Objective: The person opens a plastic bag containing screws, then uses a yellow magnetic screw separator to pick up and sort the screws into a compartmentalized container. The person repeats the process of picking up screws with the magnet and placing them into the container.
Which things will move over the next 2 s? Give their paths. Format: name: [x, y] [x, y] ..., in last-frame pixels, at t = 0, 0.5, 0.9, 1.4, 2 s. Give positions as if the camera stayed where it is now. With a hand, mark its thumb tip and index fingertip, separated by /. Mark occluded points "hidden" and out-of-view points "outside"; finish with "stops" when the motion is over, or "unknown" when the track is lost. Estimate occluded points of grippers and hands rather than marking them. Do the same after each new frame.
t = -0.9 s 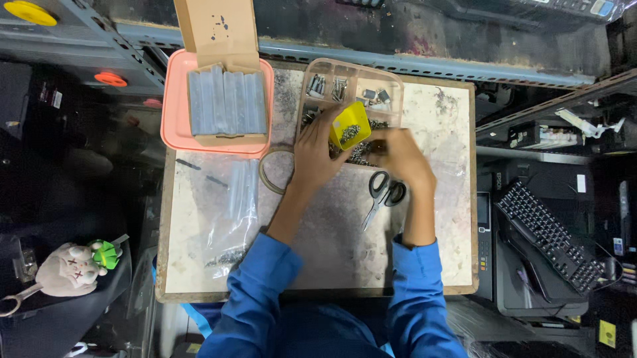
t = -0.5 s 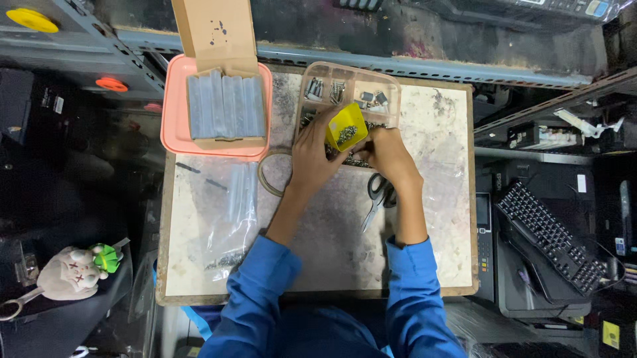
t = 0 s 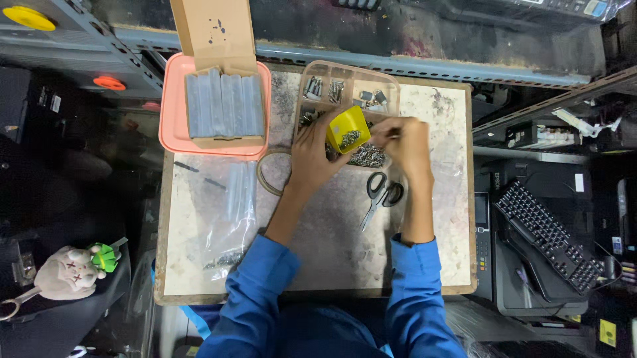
right hand: [370, 141]/[371, 131] [365, 123]/[374, 110] [360, 120]/[368, 107] stops

